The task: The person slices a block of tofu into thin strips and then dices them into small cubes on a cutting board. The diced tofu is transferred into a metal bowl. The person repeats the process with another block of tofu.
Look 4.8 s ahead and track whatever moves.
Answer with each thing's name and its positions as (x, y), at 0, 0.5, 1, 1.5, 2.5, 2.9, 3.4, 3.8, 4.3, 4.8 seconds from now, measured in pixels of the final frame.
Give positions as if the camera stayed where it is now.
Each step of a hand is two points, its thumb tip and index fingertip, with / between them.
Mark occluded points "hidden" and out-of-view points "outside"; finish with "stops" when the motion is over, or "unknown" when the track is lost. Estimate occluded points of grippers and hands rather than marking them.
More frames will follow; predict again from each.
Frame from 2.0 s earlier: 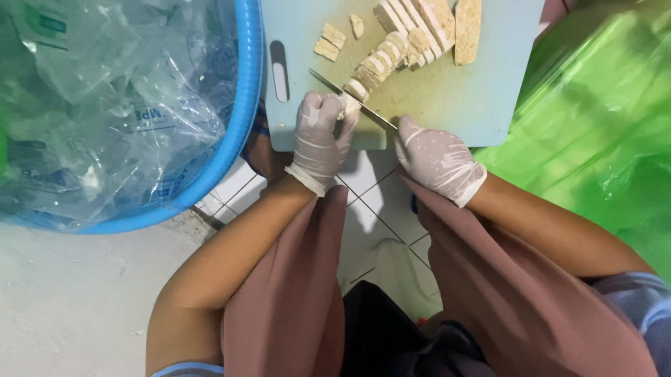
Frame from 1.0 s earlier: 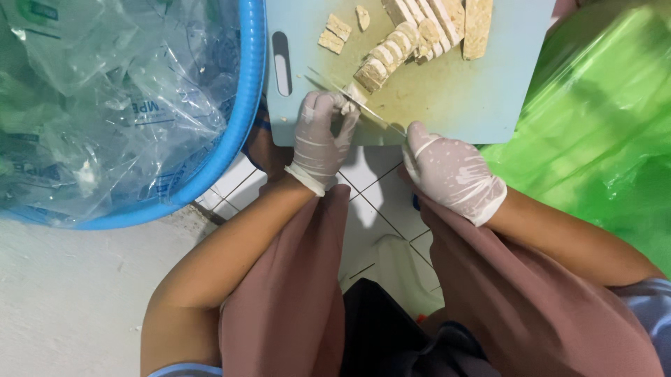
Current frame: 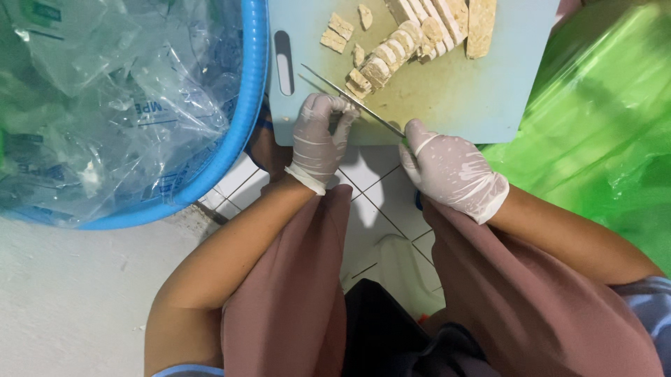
kitchen knife with green handle: (377, 118) (375, 119) (372, 115) (393, 93) (404, 84) (416, 79) (406, 81) (407, 76) (506, 1) outside
narrow bunch of tofu slices: (380, 66) (380, 66) (378, 66) (380, 65) (384, 57) (385, 58) (389, 56) (394, 54) (405, 53) (405, 53)
left hand: (355, 111)/(348, 111) (354, 111)/(347, 114) (351, 109)/(341, 108) (362, 101)/(348, 72) (361, 53)/(363, 26) (362, 56)/(360, 23) (375, 57)/(373, 37) (381, 53)/(382, 35) (400, 11)/outside (404, 9)/outside
right hand: (404, 155)/(413, 144) (396, 155)/(409, 144) (391, 142)/(402, 132) (414, 131)/(423, 117) (423, 122)/(439, 122) (433, 118)/(447, 116) (434, 120)/(451, 119) (430, 113)/(447, 113) (500, 41)/(515, 36) (498, 40)/(510, 17)

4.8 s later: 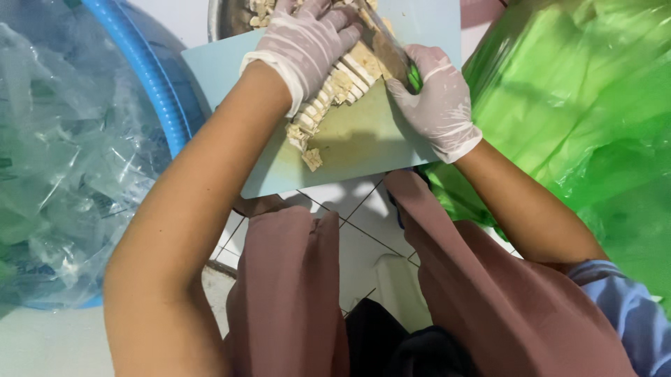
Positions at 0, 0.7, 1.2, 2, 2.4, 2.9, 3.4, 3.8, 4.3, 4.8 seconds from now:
kitchen knife with green handle: (388, 44) (412, 44) (415, 50) (350, 115) (333, 96) (339, 68) (337, 112) (339, 120) (341, 115) (333, 114)
narrow bunch of tofu slices: (315, 111) (315, 111) (315, 111) (289, 86) (257, 55) hidden hidden hidden hidden hidden
thick stack of tofu slices: (348, 65) (343, 63) (302, 94) (235, 146) (247, 151) (278, 132) (303, 118) (300, 116) (306, 112) (303, 108)
left hand: (309, 70)/(359, 23) (304, 64)/(340, 39) unknown
right hand: (393, 81)/(399, 59) (415, 83)/(415, 68) (423, 87)/(431, 89) (375, 127)/(374, 123) (360, 101)/(360, 104) (363, 96)/(365, 91) (364, 143)/(356, 122) (364, 150)/(376, 145) (373, 131)/(383, 151) (360, 145)/(371, 139)

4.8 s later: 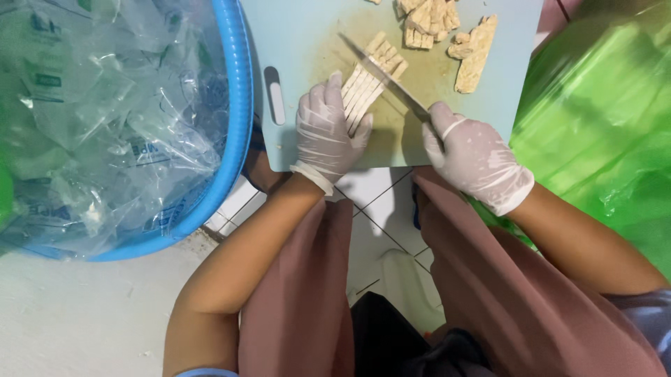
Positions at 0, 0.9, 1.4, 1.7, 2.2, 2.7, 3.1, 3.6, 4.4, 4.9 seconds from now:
kitchen knife with green handle: (403, 94) (387, 102) (389, 106) (383, 107) (378, 104) (382, 108) (383, 102) (377, 109) (373, 111) (367, 120)
left hand: (370, 115)/(338, 73) (366, 112)/(342, 79) (357, 132)/(333, 95) (354, 132)/(336, 106) (355, 130)/(337, 107) (364, 118)/(343, 93) (364, 125)/(336, 89) (357, 122)/(334, 102) stops
right hand: (425, 132)/(437, 128) (417, 135)/(421, 141) (412, 145)/(423, 137) (405, 138)/(412, 130) (402, 143)/(409, 137) (412, 147)/(417, 137) (405, 143)/(414, 137) (396, 143)/(404, 135) (395, 150)/(406, 144) (392, 161)/(401, 142)

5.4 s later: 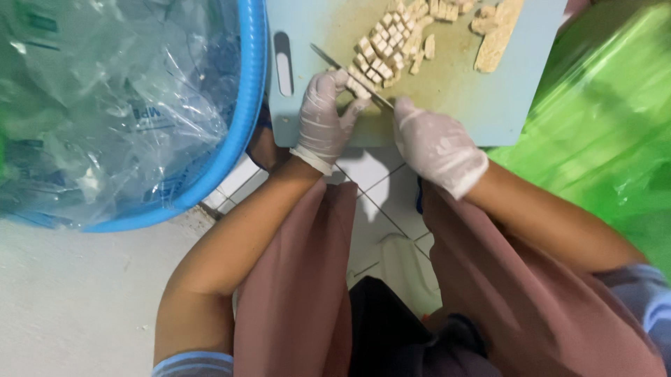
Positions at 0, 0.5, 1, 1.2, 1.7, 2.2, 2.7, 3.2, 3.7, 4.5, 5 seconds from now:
kitchen knife with green handle: (375, 96) (404, 69) outside (501, 1) (453, 52) (444, 55) (415, 73) (399, 73) (392, 79) (382, 98) (393, 112)
thick stack of tofu slices: (382, 50) (408, 7) outside outside stops
single flat tofu slice: (497, 37) (497, 37) (497, 37) (497, 37) (421, 78) (374, 73) (378, 73) (375, 76) (380, 72) (376, 67) (378, 66)
left hand: (370, 96)/(346, 77) (373, 90)/(351, 63) outside (417, 27)/outside (441, 92)/(440, 94) (379, 84)/(377, 50) (376, 99)/(369, 72) (374, 100)/(370, 76) (376, 101)/(367, 90) (368, 98)/(359, 104) (360, 101)/(348, 95)
right hand: (408, 126)/(408, 112) (429, 91)/(446, 99) (496, 37)/(529, 33) (494, 53)/(520, 43) (439, 109)/(456, 87) (459, 98)/(467, 83) (430, 115)/(442, 108) (420, 115)/(430, 108) (409, 118)/(419, 109) (403, 133)/(409, 124) (413, 146)/(425, 137)

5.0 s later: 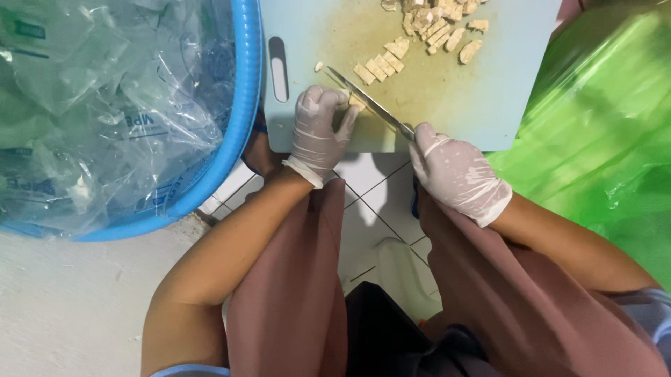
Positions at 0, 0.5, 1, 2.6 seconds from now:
kitchen knife with green handle: (390, 118) (405, 104) outside (525, 31)
left hand: (357, 108)/(345, 103) (363, 107)/(344, 102) (371, 88)/(324, 50) (404, 113)/(398, 57)
right hand: (410, 153)/(422, 143) (431, 120)/(440, 116) outside (649, 170)/outside

